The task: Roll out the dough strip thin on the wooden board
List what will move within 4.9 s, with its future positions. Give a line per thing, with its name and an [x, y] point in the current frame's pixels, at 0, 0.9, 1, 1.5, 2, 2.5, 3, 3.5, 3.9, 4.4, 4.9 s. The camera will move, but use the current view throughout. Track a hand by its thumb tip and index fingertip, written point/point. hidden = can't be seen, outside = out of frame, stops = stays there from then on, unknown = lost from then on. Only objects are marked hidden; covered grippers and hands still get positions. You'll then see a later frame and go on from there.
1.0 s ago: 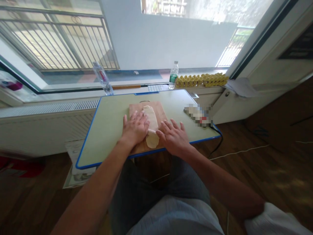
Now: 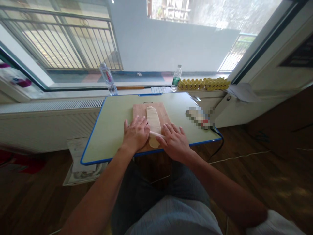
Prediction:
wooden rolling pin: [155, 134] [153, 136] [153, 140] [153, 131] [155, 140] [151, 130] [155, 143] [150, 131] [149, 126] [153, 133] [151, 125]
left hand: [149, 125]/[150, 121] [148, 131]/[147, 126] [147, 138]/[146, 129] [147, 128]/[144, 121] [155, 144]/[151, 131] [148, 125]/[145, 120] [158, 153]/[155, 137] [145, 124]/[142, 118] [144, 117]/[141, 113] [150, 131]/[146, 122] [147, 114]/[143, 110]
right hand: [157, 136]/[162, 125] [161, 131]/[163, 124] [161, 137]/[163, 129] [158, 120]/[162, 114] [166, 131]/[168, 122] [156, 118]/[157, 111] [165, 144]/[165, 129] [155, 120]/[159, 113] [152, 114]/[154, 108] [159, 127]/[164, 119] [153, 114]/[155, 111]

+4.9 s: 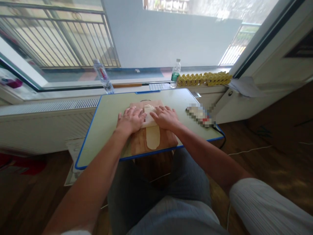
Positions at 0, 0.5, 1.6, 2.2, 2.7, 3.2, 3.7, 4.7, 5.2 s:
wooden rolling pin: [149, 124] [149, 128] [151, 132] [151, 126] [153, 132] [152, 126] [152, 130] [155, 126] [157, 123]
left hand: [145, 113]/[141, 109] [144, 119]/[141, 112] [146, 129]/[141, 121] [147, 118]/[142, 112] [146, 130]/[140, 122] [145, 119]/[141, 115] [143, 129]/[139, 121] [151, 113]/[150, 107] unknown
right hand: [151, 113]/[154, 109] [152, 126]/[157, 117] [154, 134]/[158, 122] [153, 119]/[158, 113] [156, 133]/[161, 121] [158, 117]/[158, 115] [160, 125]/[166, 116] [158, 127]/[164, 118] [164, 119]/[167, 114]

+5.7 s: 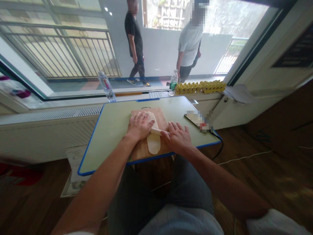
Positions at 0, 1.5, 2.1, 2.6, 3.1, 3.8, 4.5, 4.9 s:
wooden rolling pin: [156, 131] [158, 130] [154, 137] [151, 132] [150, 134] [150, 133] [148, 134] [149, 136]
left hand: [153, 120]/[149, 114] [156, 120]/[151, 114] [149, 142]/[142, 130] [150, 132]/[142, 124] [150, 137]/[141, 127] [154, 139]/[142, 128] [150, 133]/[139, 126] [148, 137]/[141, 128]
right hand: [162, 130]/[168, 123] [165, 127]/[171, 121] [163, 140]/[168, 127] [157, 122]/[164, 115] [154, 120]/[160, 112] [154, 122]/[160, 114] [153, 122]/[156, 115] [156, 130]/[158, 123]

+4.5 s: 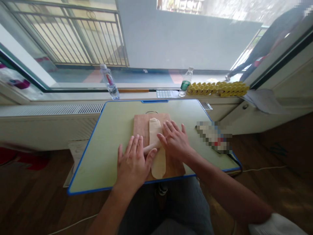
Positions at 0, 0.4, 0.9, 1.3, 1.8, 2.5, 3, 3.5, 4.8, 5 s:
wooden rolling pin: [152, 147] [152, 149] [156, 148] [160, 138] [161, 139] [159, 143] [161, 143] [161, 148] [151, 143] [154, 142]
left hand: [155, 149]/[143, 136] [152, 151]/[144, 138] [148, 134]/[146, 126] [157, 123]/[155, 115] [156, 127]/[154, 118] [153, 137]/[149, 127] [155, 141]/[150, 129] [153, 152]/[153, 141] [152, 123]/[149, 115] [153, 122]/[151, 114]
right hand: [159, 133]/[163, 123] [161, 142]/[165, 133] [161, 153]/[168, 139] [167, 136]/[173, 128] [166, 140]/[173, 131] [167, 140]/[173, 130] [168, 139]/[174, 130] [170, 152]/[171, 142] [150, 154]/[160, 137] [152, 152]/[161, 137]

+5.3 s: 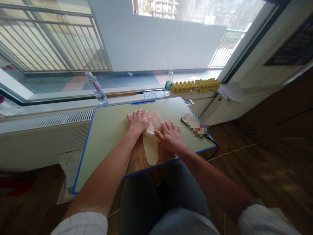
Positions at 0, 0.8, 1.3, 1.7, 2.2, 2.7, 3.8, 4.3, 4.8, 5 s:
wooden rolling pin: [152, 133] [151, 136] [148, 145] [147, 140] [143, 149] [148, 143] [148, 141] [151, 155] [149, 149] [153, 155]
left hand: [150, 116]/[146, 111] [146, 121]/[142, 115] [140, 136]/[137, 127] [140, 133]/[137, 125] [134, 145]/[132, 136] [146, 148]/[141, 146] [145, 140]/[139, 132] [161, 168]/[150, 151] [157, 159]/[145, 143] [165, 171]/[152, 152]
right hand: [154, 132]/[162, 123] [156, 129]/[161, 121] [153, 151]/[156, 138] [153, 138]/[156, 129] [147, 165]/[149, 147] [157, 136]/[157, 136] [151, 131]/[155, 122] [161, 147]/[163, 133] [154, 140]/[155, 129] [162, 149]/[163, 135]

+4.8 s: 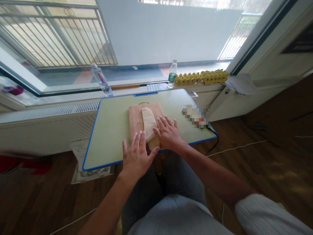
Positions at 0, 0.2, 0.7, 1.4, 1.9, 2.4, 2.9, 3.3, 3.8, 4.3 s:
wooden rolling pin: [150, 137] [153, 142] [153, 140] [154, 140] [160, 126] [159, 131] [159, 132] [159, 134] [155, 141] [159, 136]
flat dough strip: [150, 128] [150, 128] [150, 128] [150, 128] [150, 128] [151, 128] [154, 120] [154, 115] [154, 104] [149, 92]
left hand: [157, 146]/[146, 131] [164, 157]/[153, 139] [154, 152]/[151, 138] [152, 150]/[152, 138] [145, 111]/[142, 103] [147, 112]/[148, 109] [153, 106]/[150, 105] unknown
right hand: [154, 128]/[157, 119] [162, 137]/[164, 125] [167, 144]/[164, 133] [164, 144]/[163, 140] [168, 133]/[168, 130] [170, 136]/[169, 131] [170, 138]/[169, 133] [170, 138]/[168, 133] [168, 142]/[166, 137] [172, 139]/[170, 135]

